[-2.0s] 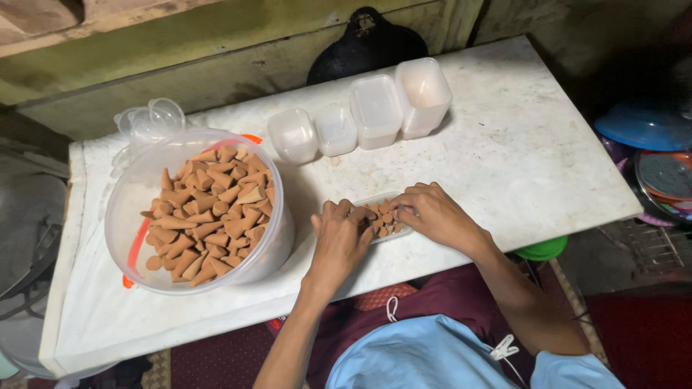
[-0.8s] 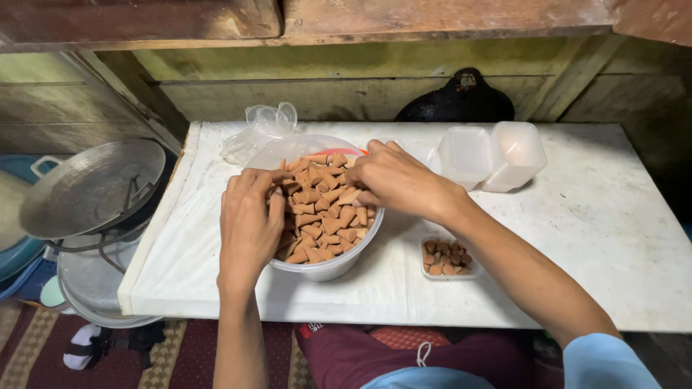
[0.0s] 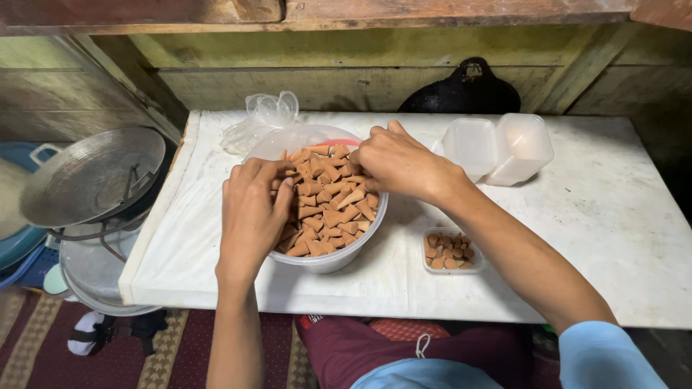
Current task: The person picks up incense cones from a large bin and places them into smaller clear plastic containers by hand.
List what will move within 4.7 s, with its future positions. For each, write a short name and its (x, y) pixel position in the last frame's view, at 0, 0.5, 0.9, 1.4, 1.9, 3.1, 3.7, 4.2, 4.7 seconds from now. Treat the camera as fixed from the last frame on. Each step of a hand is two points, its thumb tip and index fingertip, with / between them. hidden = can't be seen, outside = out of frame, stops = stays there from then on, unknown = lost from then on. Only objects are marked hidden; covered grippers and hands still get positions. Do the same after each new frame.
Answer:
brown incense cone: hidden hidden (417, 189) (511, 236) (496, 257) (491, 256) hidden hidden hidden
left hand: (286, 181)/(292, 172) (326, 184)/(324, 169) (327, 189)/(329, 178) (426, 254)/(430, 239) (471, 265)/(477, 261) (473, 262)/(473, 263) (471, 261)/(466, 263) (469, 264)/(468, 264) (461, 261)/(465, 249)
right hand: (370, 190)/(373, 177) (368, 171)/(379, 174) (423, 193)/(400, 179) (507, 245)/(498, 235) (502, 263)/(494, 250) (499, 260)/(491, 253) (487, 261)/(486, 263) (483, 263)/(486, 261) (484, 266)/(485, 264)

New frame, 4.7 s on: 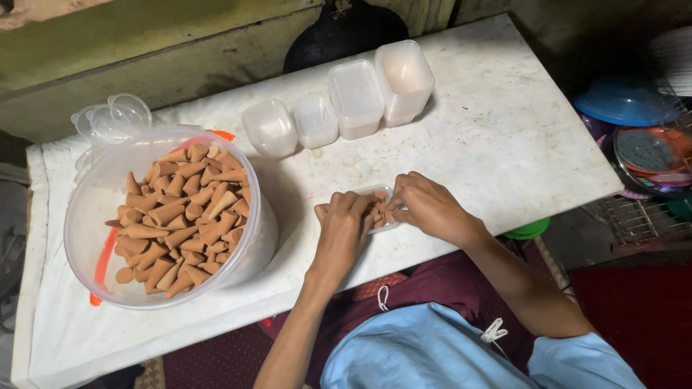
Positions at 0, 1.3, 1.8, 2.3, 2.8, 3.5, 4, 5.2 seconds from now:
left hand: (374, 218)/(376, 205) (341, 216)/(345, 207) (356, 232)/(360, 228) (349, 224)/(350, 216) (352, 223)/(350, 212) (355, 226)/(351, 211) (351, 220)/(349, 211) (339, 214)/(335, 212)
right hand: (397, 216)/(398, 212) (391, 218)/(387, 215) (390, 220)/(386, 214) (389, 220)/(384, 212) (388, 221)/(385, 212) (392, 219)/(392, 221) (390, 216)/(390, 218) (387, 211)/(382, 203)

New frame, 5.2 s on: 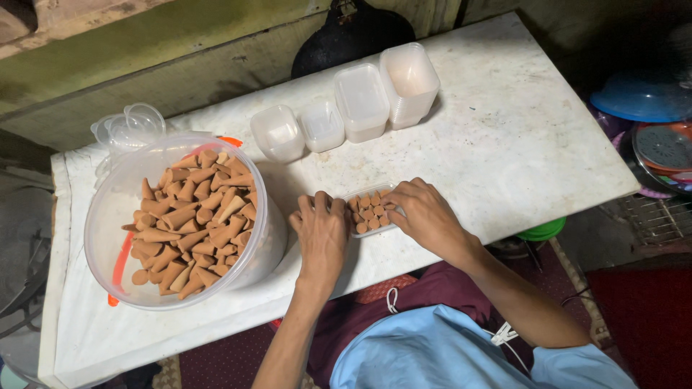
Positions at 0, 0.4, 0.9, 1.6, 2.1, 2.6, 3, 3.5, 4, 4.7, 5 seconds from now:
left hand: (343, 216)/(340, 215) (346, 218)/(342, 211) (346, 218)/(345, 215) (351, 212)/(351, 216) (354, 221)/(355, 214) (355, 221)/(358, 208) (347, 222)/(351, 197) (347, 225)/(353, 204) (351, 223)/(355, 209) (354, 228)/(360, 212) (357, 239)/(361, 236)
right hand: (390, 213)/(386, 205) (363, 225)/(368, 222) (367, 225)/(365, 221) (366, 224)/(368, 223) (370, 214)/(365, 212) (375, 212)/(369, 208) (375, 209)/(357, 199) (386, 203)/(363, 195) (393, 204)/(365, 192) (395, 208)/(381, 205) (395, 215)/(389, 209)

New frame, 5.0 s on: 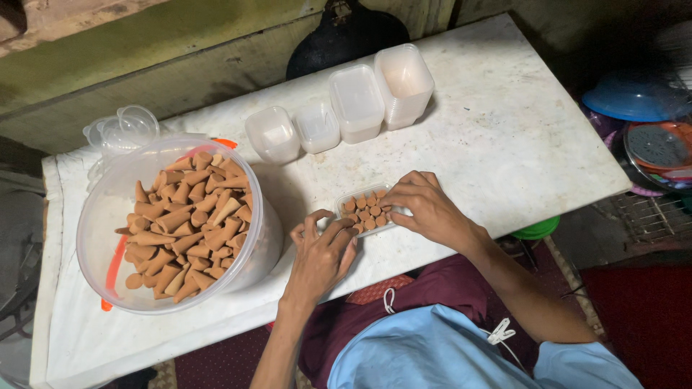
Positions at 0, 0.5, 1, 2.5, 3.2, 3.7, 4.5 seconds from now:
left hand: (352, 240)/(356, 237) (363, 239)/(364, 235) (369, 247)/(368, 228) (350, 239)/(356, 227) (344, 219)/(356, 211) (347, 210)/(354, 202) (347, 221)/(356, 208)
right hand: (390, 215)/(384, 209) (379, 221)/(378, 216) (387, 210)/(382, 210) (377, 213)/(374, 210) (375, 207)/(372, 205) (384, 207)/(377, 200) (376, 204)/(367, 203)

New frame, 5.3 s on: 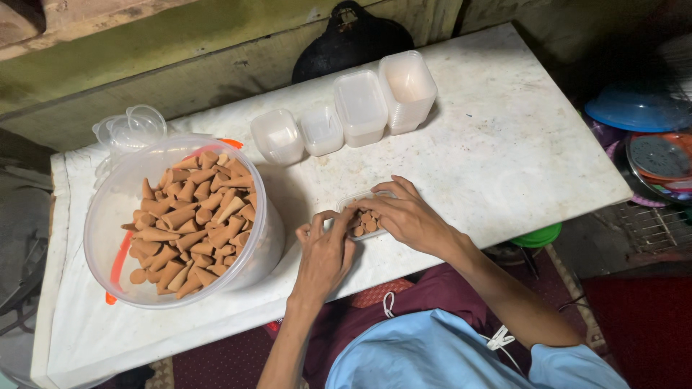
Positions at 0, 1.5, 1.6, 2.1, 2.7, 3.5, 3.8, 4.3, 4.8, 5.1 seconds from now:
left hand: (342, 235)/(356, 209) (341, 232)/(342, 217) (340, 230)/(342, 218) (342, 227)/(343, 221) (342, 226)/(345, 222) (339, 220)/(342, 215) (339, 221)/(343, 216) (341, 222)/(344, 215) (338, 221)/(343, 216) (345, 221)/(354, 215)
right hand: (378, 213)/(355, 204) (369, 226)/(362, 223) (368, 225)/(362, 223) (369, 225)/(362, 223) (368, 225)/(360, 222) (369, 224)/(359, 220) (368, 222)/(358, 214) (365, 219)/(355, 215) (380, 206)/(368, 200) (380, 206)/(380, 203)

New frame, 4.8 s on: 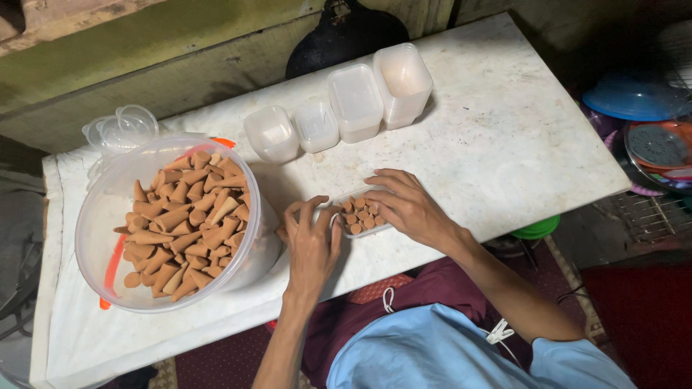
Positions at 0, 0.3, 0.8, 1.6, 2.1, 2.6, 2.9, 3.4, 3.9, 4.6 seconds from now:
clear rectangular plastic container: (403, 73) (403, 73) (403, 73) (401, 66) (407, 58) (392, 106) (384, 152) (365, 205) (364, 200) (408, 56)
left hand: (335, 219)/(340, 213) (341, 218)/(350, 212) (352, 191)/(357, 186) (391, 102)/(381, 99) (388, 106)/(377, 99) (358, 112)/(357, 87) (346, 138)/(346, 133) (328, 205)/(330, 192) (326, 192)/(329, 179) (321, 177)/(321, 166)
right hand: (376, 203)/(364, 197) (377, 202)/(376, 200) (406, 123)/(402, 117) (398, 99)/(402, 105) (401, 87)/(399, 82) (432, 90)/(422, 92) (415, 111)/(409, 101) (391, 179)/(380, 174) (389, 164)/(378, 159) (410, 91)/(412, 88)

